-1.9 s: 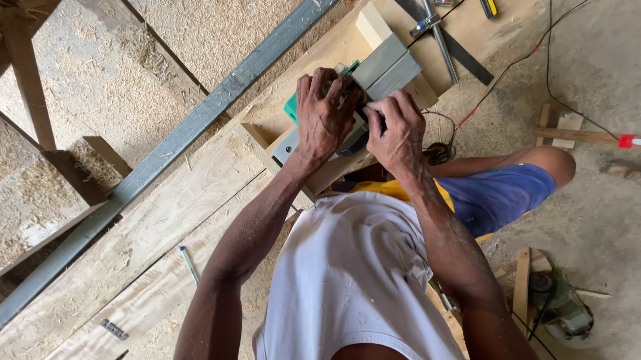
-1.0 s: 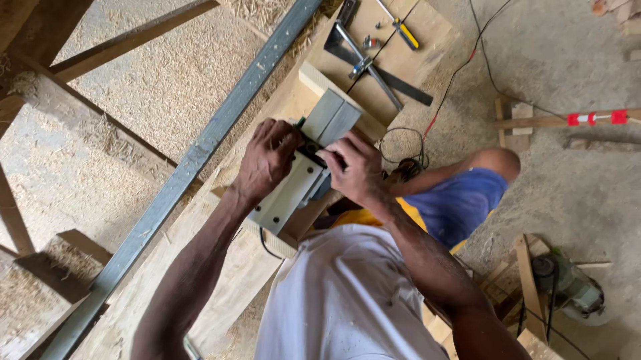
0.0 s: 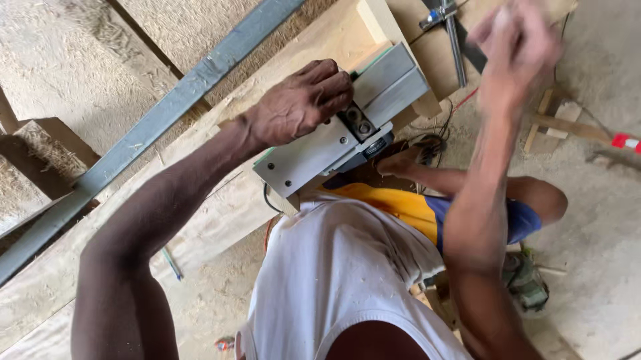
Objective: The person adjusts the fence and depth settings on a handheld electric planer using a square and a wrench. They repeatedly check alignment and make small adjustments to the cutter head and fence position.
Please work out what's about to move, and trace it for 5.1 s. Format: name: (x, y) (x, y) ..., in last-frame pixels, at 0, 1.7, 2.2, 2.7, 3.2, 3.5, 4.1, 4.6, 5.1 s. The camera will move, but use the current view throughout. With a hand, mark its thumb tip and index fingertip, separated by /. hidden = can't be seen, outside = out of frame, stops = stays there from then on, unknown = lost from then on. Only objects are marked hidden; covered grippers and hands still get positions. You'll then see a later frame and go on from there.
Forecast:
left hand: (340, 115)/(340, 101) outside (304, 135)/(302, 122) (318, 145)/(321, 131) (324, 140)/(334, 127) (317, 130)/(322, 115) (321, 125)/(325, 111) (324, 127)/(327, 114) (325, 128)/(327, 116)
right hand: (502, 8)/(488, 19) (351, 125)/(343, 114) (350, 123)/(360, 115) (367, 120)/(369, 108) (366, 127)/(358, 112) (342, 115)/(343, 105) (346, 118)/(363, 111) (352, 122)/(368, 117) (353, 119)/(365, 115)

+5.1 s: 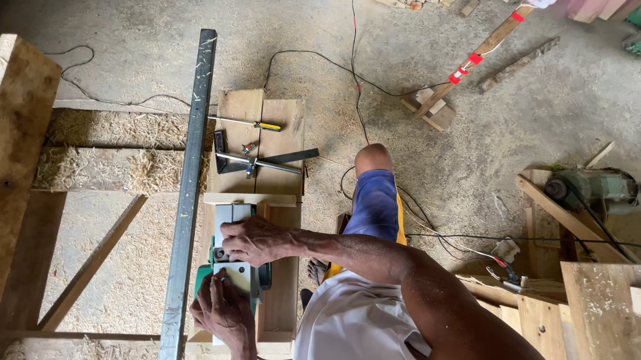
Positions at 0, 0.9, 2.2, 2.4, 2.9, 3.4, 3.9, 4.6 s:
left hand: (226, 279)/(221, 273) (227, 281)/(220, 273) (224, 281)/(221, 269) (230, 281)/(223, 271) (232, 279)/(224, 266) (233, 281)/(222, 269) (229, 247)/(223, 247) (227, 250)/(225, 246)
right hand: (233, 259)/(236, 252) (231, 262)/(233, 249) (237, 254)/(242, 252) (239, 253)/(240, 247) (235, 249)/(235, 243) (232, 251)/(235, 247) (236, 244)/(237, 241) (250, 245)/(253, 242)

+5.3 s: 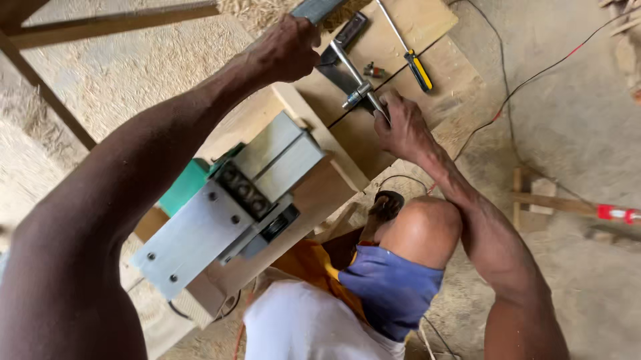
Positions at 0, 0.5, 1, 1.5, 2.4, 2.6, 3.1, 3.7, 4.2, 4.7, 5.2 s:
black try square: (346, 82) (346, 82) (346, 82) (346, 82) (346, 82) (346, 82) (346, 82) (384, 99) (308, 39) (185, 100) (184, 175)
chrome T-handle socket wrench: (365, 88) (462, 77) (496, 76) (445, 78) (457, 78) (464, 78) (482, 81) (406, 77) (408, 80) (412, 90) (412, 90)
chrome socket: (374, 71) hidden hidden hidden (443, 70) (466, 72) (497, 64) (390, 88) (392, 97) stops
left hand: (322, 43)/(315, 52) (464, 72)/(449, 79) (410, 73)/(398, 84) (365, 86)/(353, 76) (430, 59)/(419, 69) (442, 65)/(435, 84) (467, 57)/(474, 45) (401, 58)/(372, 39) (177, 122)/(167, 118) (81, 202)/(68, 190) (105, 243)/(88, 235)
right hand: (376, 113)/(382, 104) (466, 67)/(446, 74) (522, 18)/(500, 43) (442, 65)/(428, 73) (459, 70)/(439, 74) (483, 71)/(460, 71) (516, 55)/(472, 60) (395, 66)/(398, 74) (400, 77)/(403, 76) (399, 57)/(402, 44) (299, 191)/(286, 162)

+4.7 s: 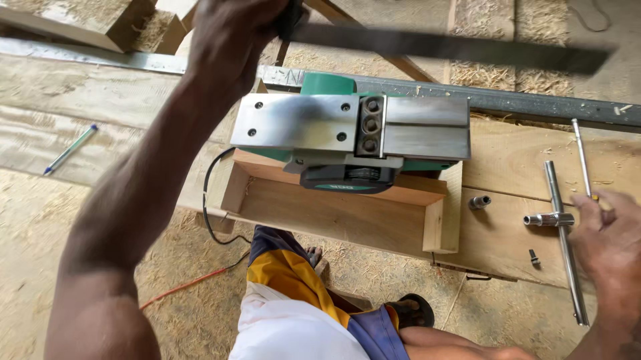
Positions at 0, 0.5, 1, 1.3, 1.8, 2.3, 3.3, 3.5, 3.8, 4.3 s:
black try square: (401, 43) (334, 87) (328, 96) (328, 99) (336, 99) (349, 96) (339, 94) stops
left hand: (281, 21)/(287, 4) (253, 66)/(252, 51) (252, 87)/(250, 71) (258, 88)/(259, 83) (263, 81)/(264, 78) stops
right hand: (578, 197)/(588, 192) (407, 179)/(424, 146) (355, 199)/(378, 164) (356, 197)/(382, 166) (363, 195)/(380, 172) (363, 196)/(368, 176) (366, 191)/(357, 174) (366, 189)/(356, 174) (367, 187)/(354, 175) (368, 187)/(352, 177)

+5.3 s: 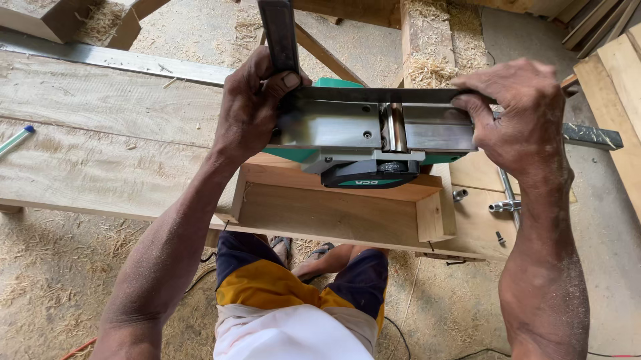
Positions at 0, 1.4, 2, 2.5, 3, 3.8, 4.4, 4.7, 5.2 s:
black try square: (366, 95) (369, 94) (369, 94) (368, 94) (369, 92) (371, 94) (365, 134) stops
left hand: (296, 79)/(298, 75) (299, 75)/(301, 72) (300, 75)/(302, 68) (300, 73)/(303, 70) (299, 72)/(301, 68) (298, 76)/(299, 68) (294, 118)/(296, 111) (294, 118)/(295, 113) (294, 121)/(293, 116)
right hand: (457, 99)/(460, 88) (457, 96)/(454, 94) (460, 92)/(454, 95) (461, 95)/(455, 98) (459, 96)/(455, 100) (463, 94)/(455, 98) (459, 140)/(462, 134) stops

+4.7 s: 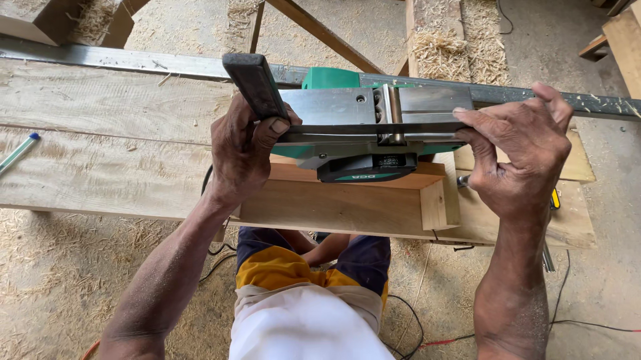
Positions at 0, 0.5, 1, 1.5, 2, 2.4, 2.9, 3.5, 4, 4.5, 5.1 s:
right hand: (459, 127)/(458, 117) (462, 128)/(458, 119) (461, 124)/(458, 120) (461, 123)/(457, 119) (460, 124)/(457, 122) (461, 123)/(462, 115) (458, 131)/(461, 122) (457, 125)/(455, 126) (453, 130)/(458, 119) (392, 177)/(397, 161) (393, 176)/(391, 161)

